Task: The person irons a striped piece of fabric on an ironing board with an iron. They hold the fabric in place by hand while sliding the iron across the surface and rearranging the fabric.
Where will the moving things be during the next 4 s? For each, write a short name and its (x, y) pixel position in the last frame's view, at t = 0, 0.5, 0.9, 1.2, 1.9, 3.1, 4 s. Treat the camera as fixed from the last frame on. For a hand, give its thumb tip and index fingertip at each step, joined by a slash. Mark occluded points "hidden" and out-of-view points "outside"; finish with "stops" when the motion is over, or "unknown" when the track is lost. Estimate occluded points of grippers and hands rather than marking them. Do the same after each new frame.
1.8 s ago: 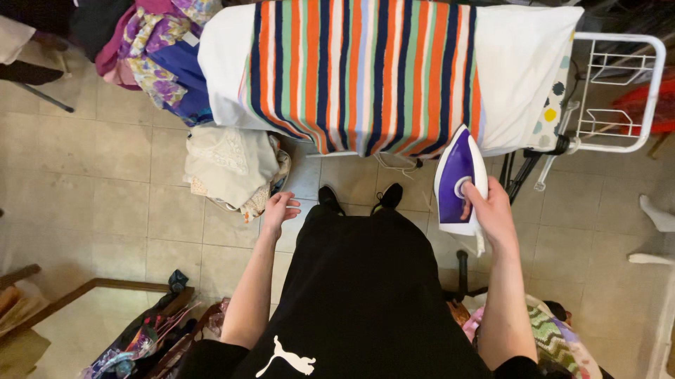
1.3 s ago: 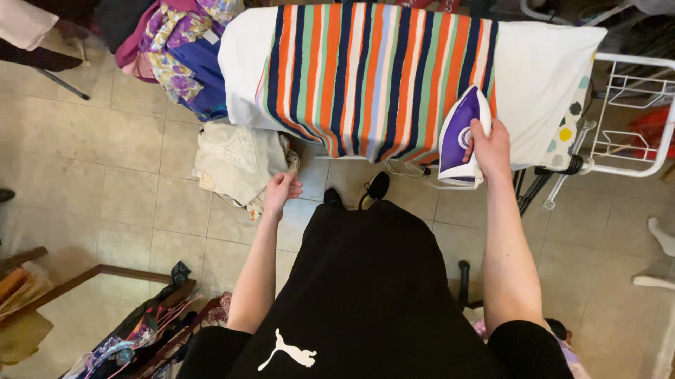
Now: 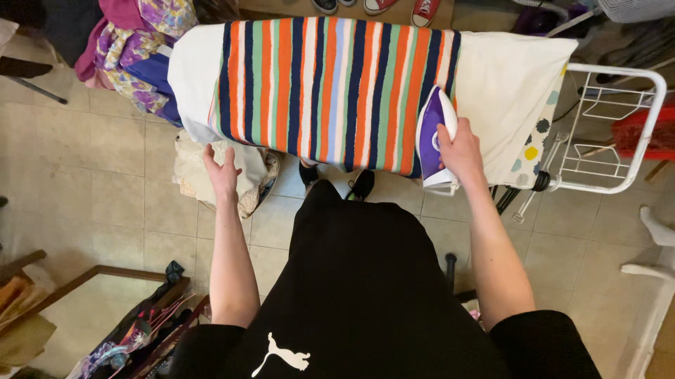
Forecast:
purple and white iron: (437, 138) (437, 119) (436, 107) (435, 103) (415, 117) (420, 145) (428, 158)
left hand: (230, 149)/(210, 147) (231, 129)/(215, 127) (206, 104)/(207, 124) (213, 101)/(217, 113) (216, 120)/(219, 138) (217, 119)/(221, 134) (218, 118)/(224, 127)
right hand: (436, 127)/(444, 130) (443, 103)/(451, 108) (438, 92)/(447, 97) (440, 86)/(446, 93) (409, 107)/(422, 112) (418, 136)/(428, 138) (429, 147)/(435, 152)

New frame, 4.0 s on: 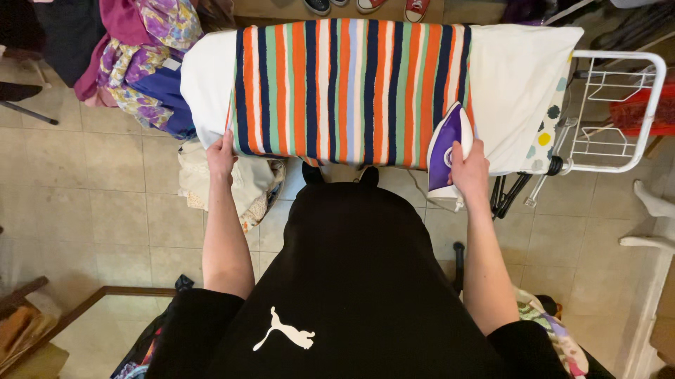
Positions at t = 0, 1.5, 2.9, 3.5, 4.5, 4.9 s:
purple and white iron: (450, 154) (412, 156) (342, 142) (417, 127) (349, 139) (354, 107)
multicolored striped fabric: (351, 93) (351, 93) (346, 93) (337, 96) (335, 97) (328, 100)
left hand: (230, 130)/(236, 138) (232, 132)/(237, 144) (229, 136)/(232, 148) (223, 141)/(230, 150) (231, 142)/(236, 144) (226, 147)/(233, 149)
right hand: (452, 143)/(457, 148) (414, 151)/(421, 153) (334, 144)/(347, 136) (421, 113)/(430, 116) (342, 138)/(357, 132) (346, 98)/(362, 97)

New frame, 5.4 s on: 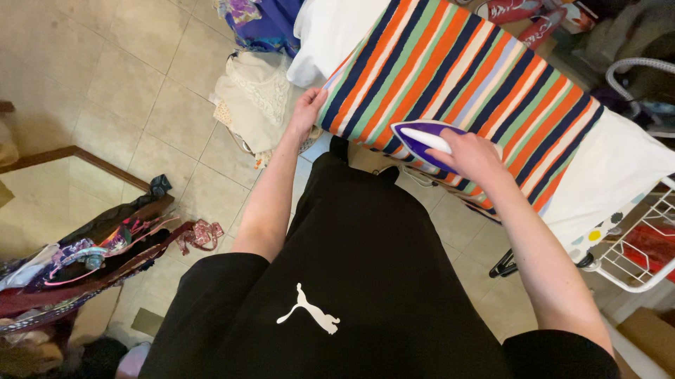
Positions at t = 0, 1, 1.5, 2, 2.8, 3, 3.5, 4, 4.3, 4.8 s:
purple and white iron: (443, 146) (450, 123) (442, 142) (449, 112) (386, 115) (386, 97) (406, 59) (428, 41) (405, 70) (400, 112)
multicolored striped fabric: (459, 101) (457, 103) (456, 99) (452, 104) (445, 98) (443, 95) (440, 93) (442, 96) (448, 97) (456, 95)
right hand: (430, 148)/(444, 146) (445, 115)/(454, 117) (430, 151)/(445, 148) (441, 106)/(463, 105) (372, 124)/(388, 115) (376, 100)/(391, 94) (398, 50)/(416, 43) (417, 22)/(437, 21) (393, 62)/(412, 56) (382, 115)/(395, 104)

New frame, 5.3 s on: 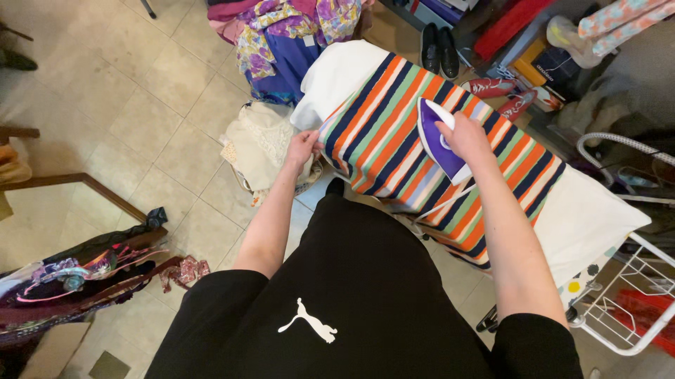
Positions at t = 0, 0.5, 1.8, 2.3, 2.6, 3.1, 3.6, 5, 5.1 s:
purple and white iron: (444, 140) (433, 163) (440, 153) (416, 169) (433, 148) (442, 142) (410, 172) (372, 124) (381, 111)
left hand: (319, 131)/(321, 134) (319, 131)/(321, 135) (318, 130)/(320, 134) (318, 130)/(321, 134) (317, 130)/(320, 134) (317, 130)/(320, 134) (318, 131)/(321, 135) (321, 149)/(318, 150) (321, 150)/(317, 150)
right hand: (433, 124)/(450, 127) (422, 153)/(439, 153) (429, 137)/(447, 144) (408, 164)/(419, 165) (422, 139)/(439, 141) (432, 127)/(451, 133) (398, 171)/(409, 170) (363, 125)/(377, 120) (372, 108)/(387, 105)

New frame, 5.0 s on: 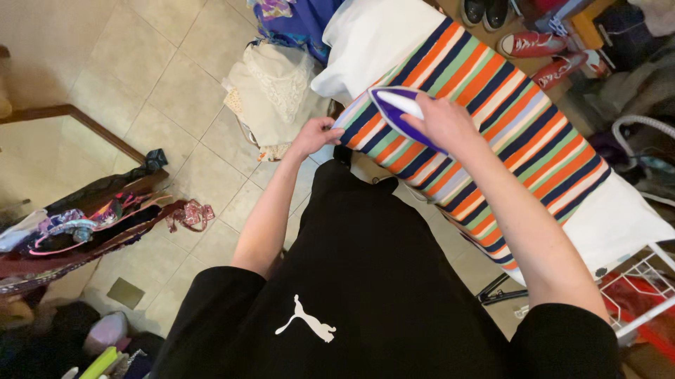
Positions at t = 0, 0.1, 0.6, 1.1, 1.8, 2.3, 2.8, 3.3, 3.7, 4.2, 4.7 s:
purple and white iron: (413, 118) (427, 104) (471, 98) (459, 170) (555, 177) (549, 220) (505, 258) (500, 279) (505, 281) (513, 283) (520, 278)
multicolored striped fabric: (471, 139) (472, 138) (475, 136) (483, 144) (493, 156) (499, 160) (500, 163) (514, 170) stops
left hand: (346, 130)/(341, 129) (345, 131)/(341, 130) (343, 131)/(340, 134) (342, 130)/(339, 133) (342, 131)/(337, 133) (343, 130)/(336, 132) (341, 126)/(339, 129) (358, 115)/(351, 111) (506, 153)/(498, 160) (491, 146)/(486, 155) (507, 151)/(498, 153)
right hand: (403, 119)/(419, 113) (417, 100)/(435, 97) (469, 79)/(487, 78) (445, 169)/(459, 165) (580, 165)/(577, 174) (577, 210)/(571, 222) (517, 253)/(516, 263) (513, 276)/(510, 283) (520, 281)/(510, 290) (529, 283)/(521, 287) (533, 279)/(524, 282)

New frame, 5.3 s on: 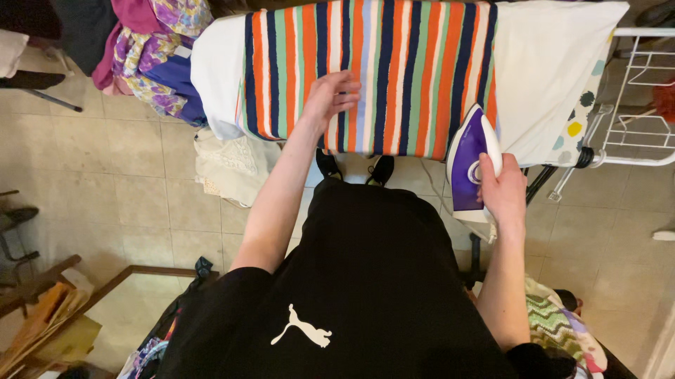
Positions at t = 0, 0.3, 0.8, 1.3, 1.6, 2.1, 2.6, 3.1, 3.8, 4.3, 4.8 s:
purple and white iron: (474, 164) (479, 164) (470, 149) (467, 128) (467, 120) (470, 116) (471, 116) (491, 92) (455, 79) (399, 109) (326, 56)
multicolored striped fabric: (369, 79) (369, 79) (369, 82) (367, 78) (364, 77) (370, 78) (373, 80) (361, 90) (359, 89) (354, 88) (339, 84)
left hand: (344, 74)/(350, 77) (256, 105)/(236, 97) (256, 111)/(244, 127) (251, 119)/(250, 129) (251, 119)/(249, 128) (252, 122)/(250, 135) (251, 123)/(248, 136) (247, 124)/(246, 142) (248, 125)/(245, 142) (249, 123)/(249, 133) (256, 138)/(258, 134)
right hand: (482, 158)/(486, 164) (484, 157)/(489, 165) (479, 136)/(476, 146) (498, 114)/(479, 121) (500, 105)/(478, 113) (503, 111)/(496, 103) (477, 122)/(497, 97) (513, 97)/(518, 70) (470, 80)/(475, 53) (407, 112)/(404, 83) (330, 48)/(323, 25)

